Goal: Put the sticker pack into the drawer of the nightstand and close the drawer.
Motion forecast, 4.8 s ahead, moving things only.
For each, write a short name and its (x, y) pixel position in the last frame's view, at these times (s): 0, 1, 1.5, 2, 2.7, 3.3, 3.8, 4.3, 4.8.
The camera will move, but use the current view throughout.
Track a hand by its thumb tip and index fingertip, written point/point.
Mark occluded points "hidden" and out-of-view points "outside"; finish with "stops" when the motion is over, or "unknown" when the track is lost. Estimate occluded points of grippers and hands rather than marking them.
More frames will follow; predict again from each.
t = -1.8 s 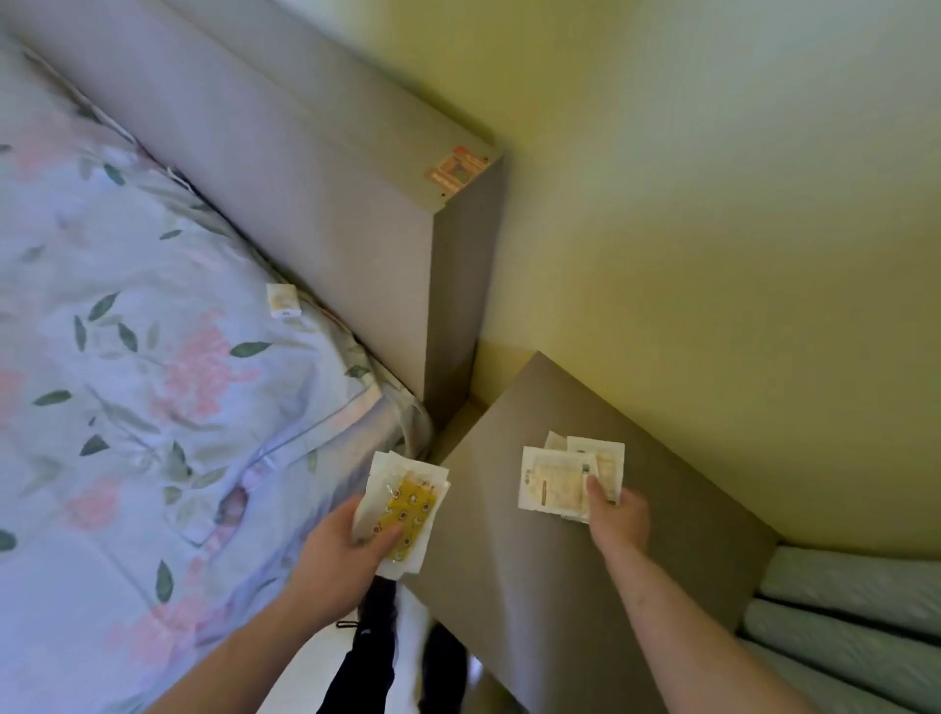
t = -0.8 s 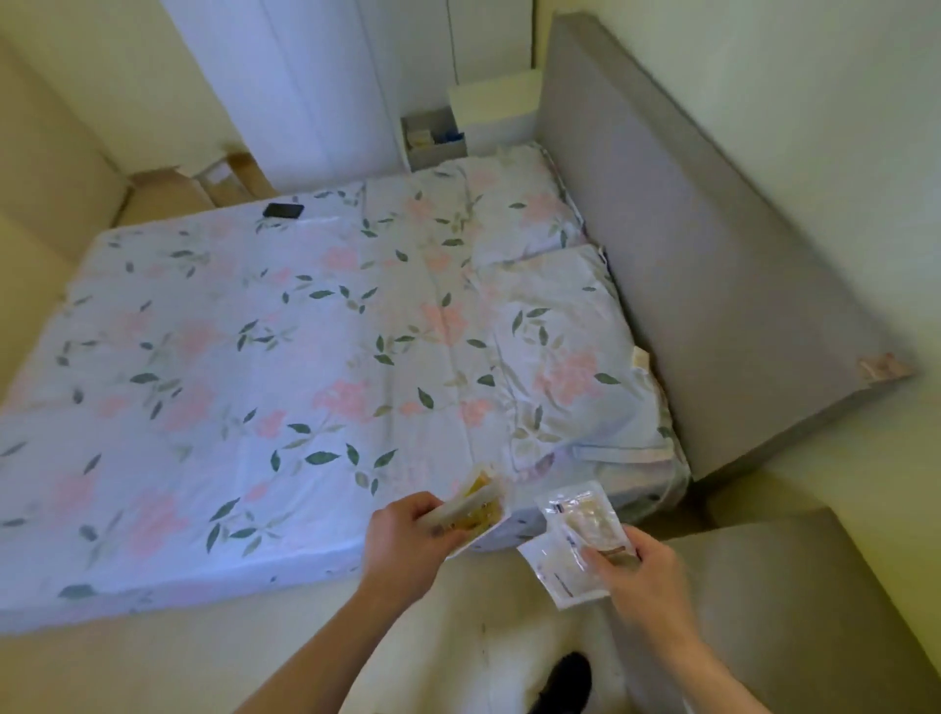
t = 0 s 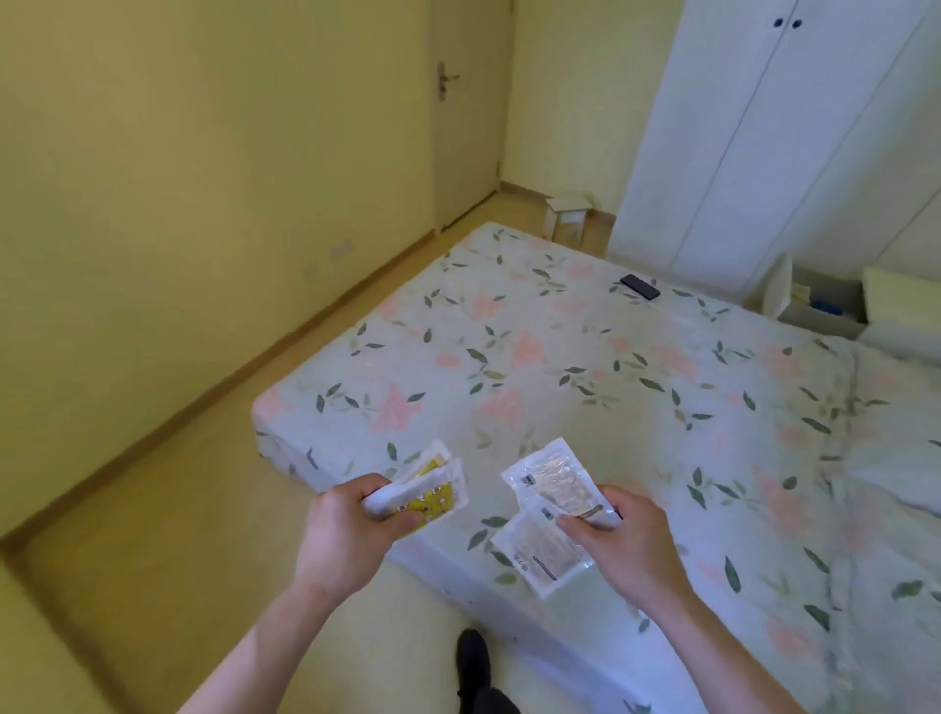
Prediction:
yellow sticker packs in white wrappers: (423, 493) (35, 296) (71, 195) (114, 155) (271, 118) (369, 92) (437, 80) (490, 67) (541, 62)
white sticker packs with beige printed backs: (553, 515) (140, 274) (157, 200) (181, 166) (303, 137) (394, 97) (451, 90) (509, 77) (554, 72)
left hand: (418, 518)/(394, 521) (32, 308)/(15, 310) (62, 203)/(55, 204) (107, 159)/(99, 160) (264, 122)/(261, 119) (364, 96)/(365, 91) (433, 81)/(434, 80) (486, 68)/(487, 67) (538, 65)/(535, 60)
right hand: (566, 525)/(565, 509) (149, 270)/(158, 272) (164, 200)/(162, 194) (187, 165)/(188, 160) (306, 140)/(305, 135) (399, 97)/(399, 94) (454, 90)/(454, 88) (511, 77)/(512, 76) (556, 71)/(557, 71)

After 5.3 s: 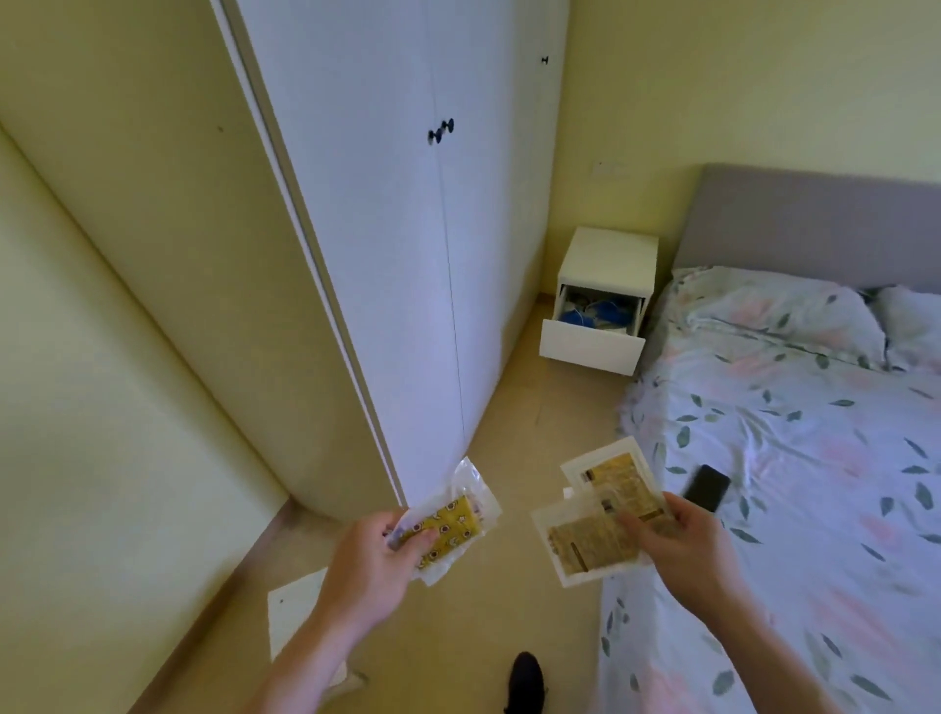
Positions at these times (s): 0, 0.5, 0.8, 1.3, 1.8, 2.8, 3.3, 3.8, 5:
yellow sticker packs in white wrappers: (447, 526) (525, 321) (543, 267) (591, 220) (591, 230) (573, 282) (579, 297) stops
white sticker packs with beige printed backs: (601, 512) (629, 322) (633, 273) (667, 237) (653, 229) (606, 305) (608, 306) (606, 305) (603, 315)
left hand: (438, 529)/(436, 545) (514, 340)/(516, 345) (535, 283)/(533, 288) (584, 234)/(582, 235) (585, 243)/(582, 243) (566, 292)/(565, 294) (570, 304)/(568, 308) stops
right hand: (620, 513)/(619, 505) (643, 330)/(645, 324) (645, 279)/(646, 275) (677, 247)/(676, 246) (660, 234)/(662, 239) (613, 309)/(612, 311) (621, 311)/(621, 315) (617, 310)/(616, 312) (612, 323)/(611, 326)

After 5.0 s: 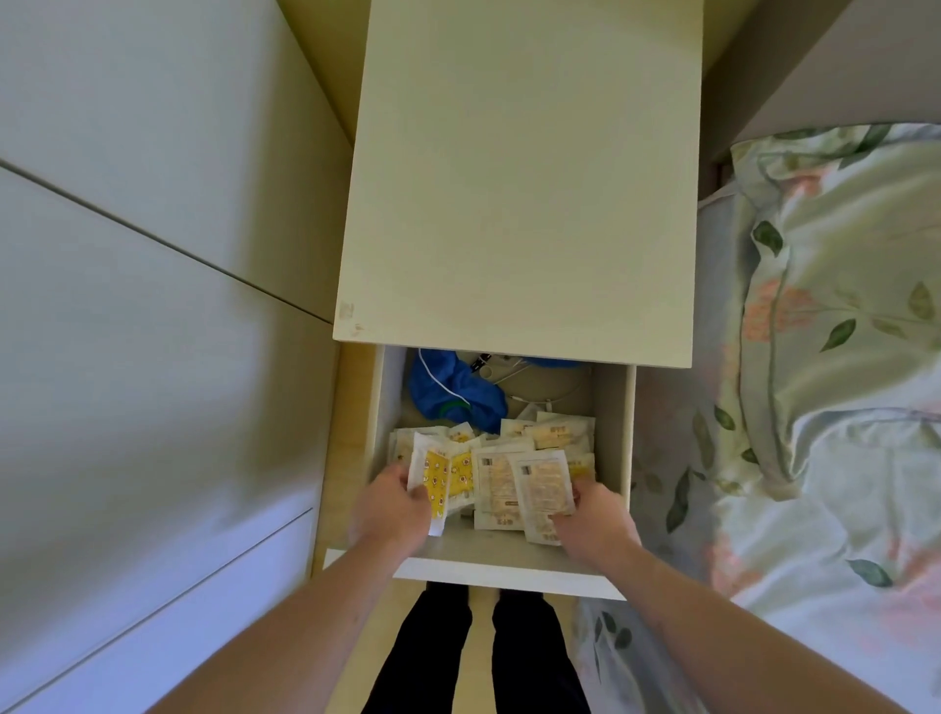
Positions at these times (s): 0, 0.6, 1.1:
left hand: (419, 480)/(419, 470) (366, 527)/(377, 528) (366, 556)/(369, 568)
right hand: (556, 505)/(554, 497) (605, 571)/(585, 551) (586, 603)/(581, 595)

